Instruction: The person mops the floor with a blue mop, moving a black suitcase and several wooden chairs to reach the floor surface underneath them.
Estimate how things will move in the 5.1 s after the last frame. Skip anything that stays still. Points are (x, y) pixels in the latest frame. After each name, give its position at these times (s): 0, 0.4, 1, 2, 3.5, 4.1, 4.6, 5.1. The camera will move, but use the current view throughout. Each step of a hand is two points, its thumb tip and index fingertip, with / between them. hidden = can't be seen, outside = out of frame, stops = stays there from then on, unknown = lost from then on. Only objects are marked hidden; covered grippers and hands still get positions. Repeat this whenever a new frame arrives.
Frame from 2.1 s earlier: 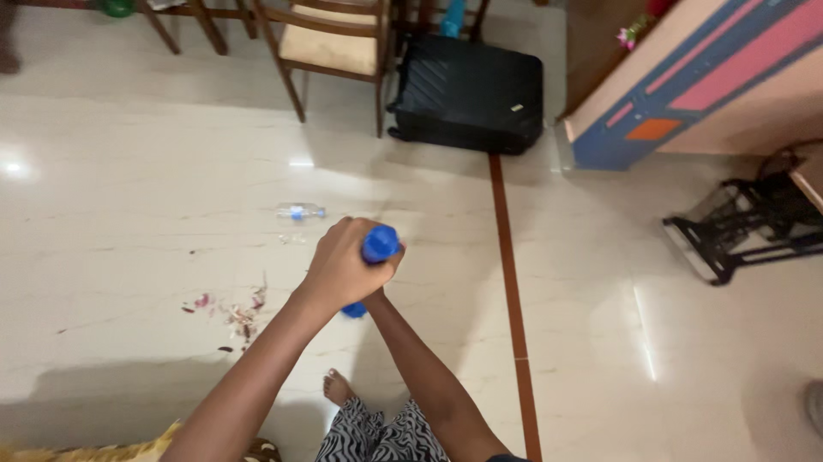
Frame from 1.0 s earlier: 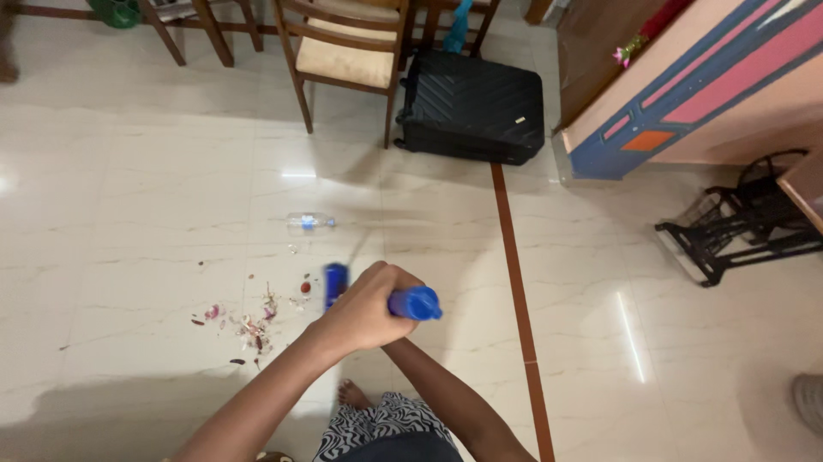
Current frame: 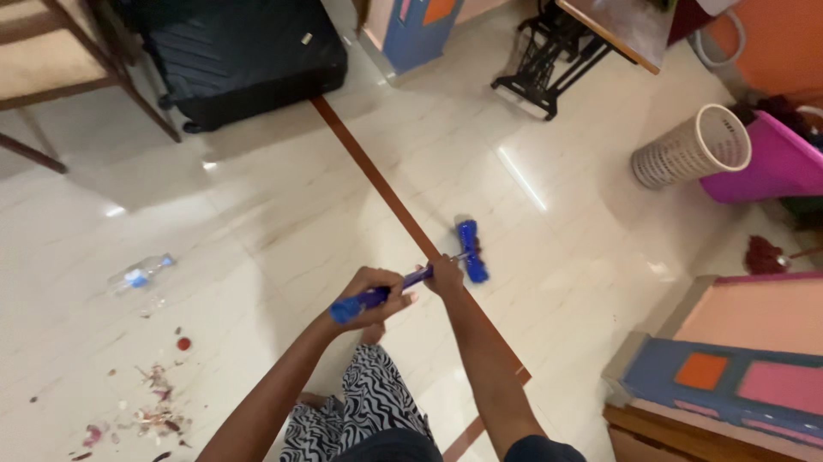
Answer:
blue long-handled mop: (414, 277) (349, 287) (343, 236) (497, 241) (440, 52) (448, 46) outside outside
left hand: (412, 297)/(386, 303) (400, 264)/(370, 287) (452, 208)/(395, 231) (547, 202)/(514, 196) outside outside outside outside
right hand: (418, 267)/(430, 267) (334, 282)/(334, 274) (314, 245)/(322, 236) (480, 255)/(482, 264) (442, 82)/(450, 86) (437, 79)/(439, 79) (419, 41)/(418, 37) (398, 10)/(396, 17)

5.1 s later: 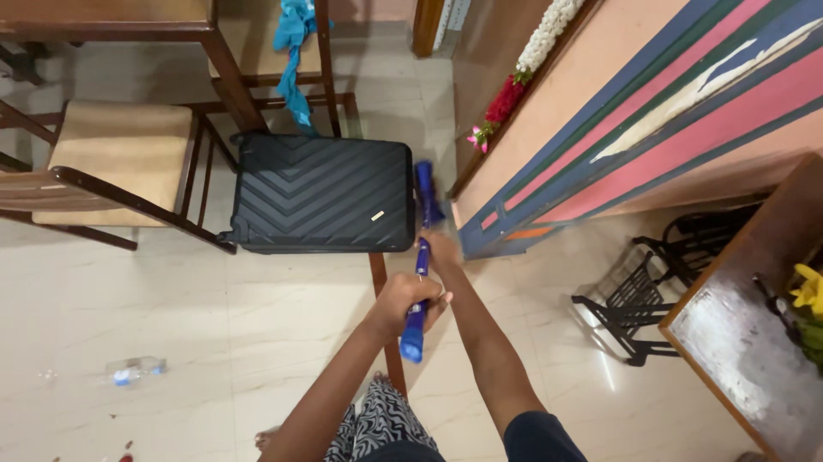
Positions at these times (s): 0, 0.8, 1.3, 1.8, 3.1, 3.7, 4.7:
blue long-handled mop: (422, 263) (373, 295) (196, 385) outside outside outside outside
left hand: (449, 296)/(422, 308) (388, 286)/(364, 310) (134, 406)/(103, 445) outside outside outside outside
right hand: (417, 227)/(413, 233) (393, 289)/(399, 285) (246, 347)/(258, 344) outside/(41, 455) outside outside outside

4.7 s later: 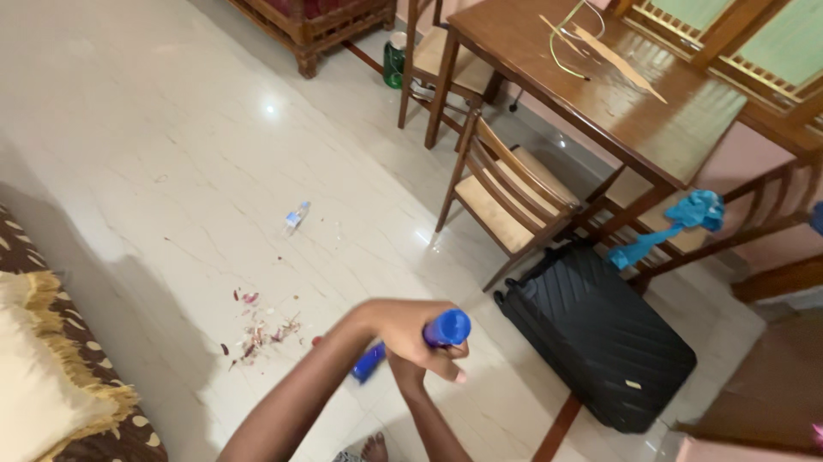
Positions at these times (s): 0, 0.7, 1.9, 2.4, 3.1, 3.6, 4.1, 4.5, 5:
blue long-handled mop: (411, 344) (444, 357) (514, 362) (496, 302) (472, 243) (484, 247) (505, 226) (539, 230) (512, 208)
black hard-shell suitcase: (597, 336) (597, 336) (597, 336) (597, 336) (597, 336) (597, 336) (597, 336) (597, 336) (615, 345)
left hand: (461, 388)/(426, 348) (482, 413)/(470, 386) (549, 360)/(518, 350) (585, 310)/(539, 302) (503, 236)/(490, 237) (525, 247)/(520, 243) (543, 234)/(545, 223) (550, 240)/(552, 226) (539, 247)/(539, 232)
right hand: (379, 336)/(384, 342) (388, 334)/(393, 335) (503, 361)/(510, 363) (461, 295)/(462, 297) (510, 276)/(511, 276) (535, 286)/(535, 285) (530, 291)/(530, 290) (536, 302)/(537, 303) (515, 306)/(514, 305)

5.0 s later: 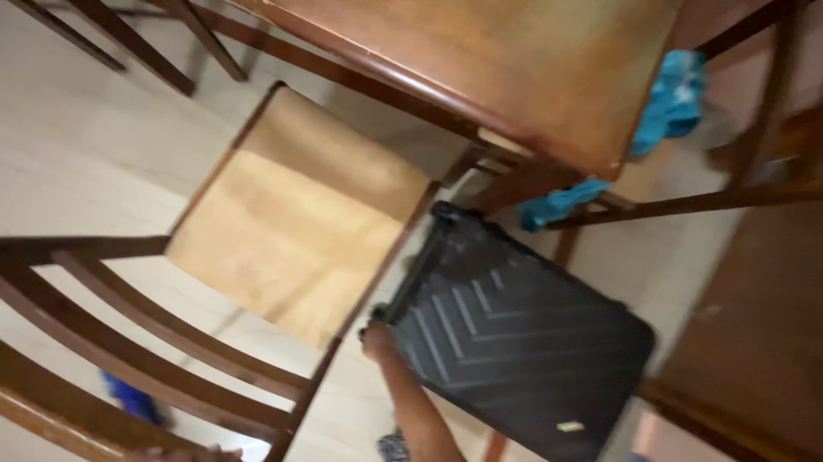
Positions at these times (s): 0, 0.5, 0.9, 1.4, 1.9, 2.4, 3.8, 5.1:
blue long-handled mop: (134, 400) (167, 402) (160, 412) outside outside outside outside outside
black hard-shell suitcase: (514, 334) (514, 330) (512, 359) (501, 420) (503, 420) (508, 424) outside outside
left hand: outside/(240, 419) outside/(166, 433) (177, 414)/(188, 394) outside outside outside outside outside
right hand: (365, 340)/(367, 333) (358, 338)/(358, 333) (366, 409)/(366, 398) outside outside outside outside outside

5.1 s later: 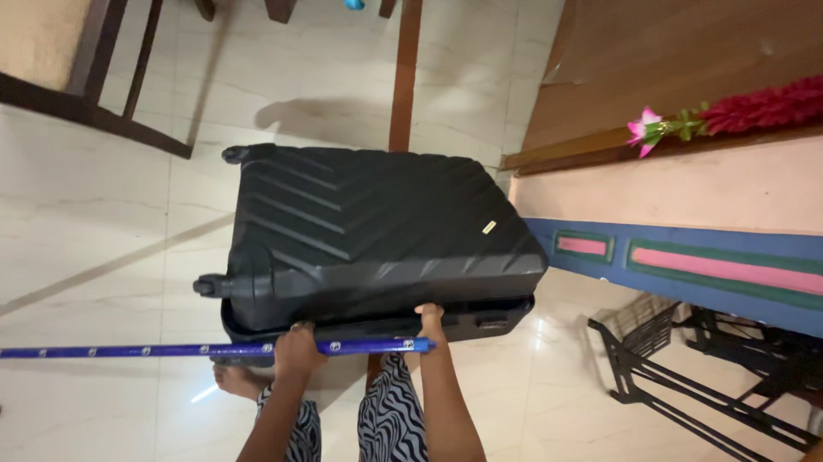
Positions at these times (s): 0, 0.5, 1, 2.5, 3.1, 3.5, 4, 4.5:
blue long-handled mop: (206, 349) (192, 343) (204, 341) (181, 431) outside outside outside outside
black hard-shell suitcase: (379, 250) (381, 242) (374, 246) (376, 306) outside outside outside outside
left hand: (323, 355)/(311, 328) (324, 359)/(306, 319) (315, 346)/(300, 310) (307, 417)/(292, 388) outside outside outside outside
right hand: (421, 299)/(427, 299) (446, 297)/(424, 303) (430, 293)/(411, 295) (459, 315)/(445, 302) outside/(553, 460) outside outside outside

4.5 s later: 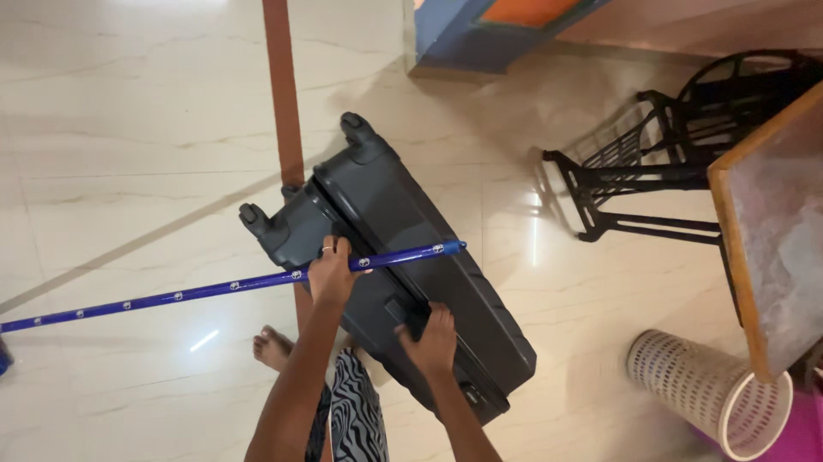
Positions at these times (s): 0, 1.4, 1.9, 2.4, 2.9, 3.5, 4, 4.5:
blue long-handled mop: (212, 290) (241, 299) (180, 323) (151, 332) (116, 378) (86, 428) outside outside
black hard-shell suitcase: (392, 280) (396, 299) (404, 308) (411, 316) (418, 304) (424, 383) (420, 357) (379, 335)
left hand: (369, 268)/(346, 248) (359, 285)/(357, 248) (340, 308)/(353, 268) (307, 306)/(310, 279) (263, 341)/(259, 314) (167, 371)/(196, 336) outside outside
right hand: (397, 331)/(433, 301) (366, 362)/(425, 309) (381, 372)/(431, 311) (396, 381)/(431, 314) (405, 364)/(443, 304) (420, 385)/(454, 340) (460, 394)/(494, 358) (456, 440)/(491, 406)

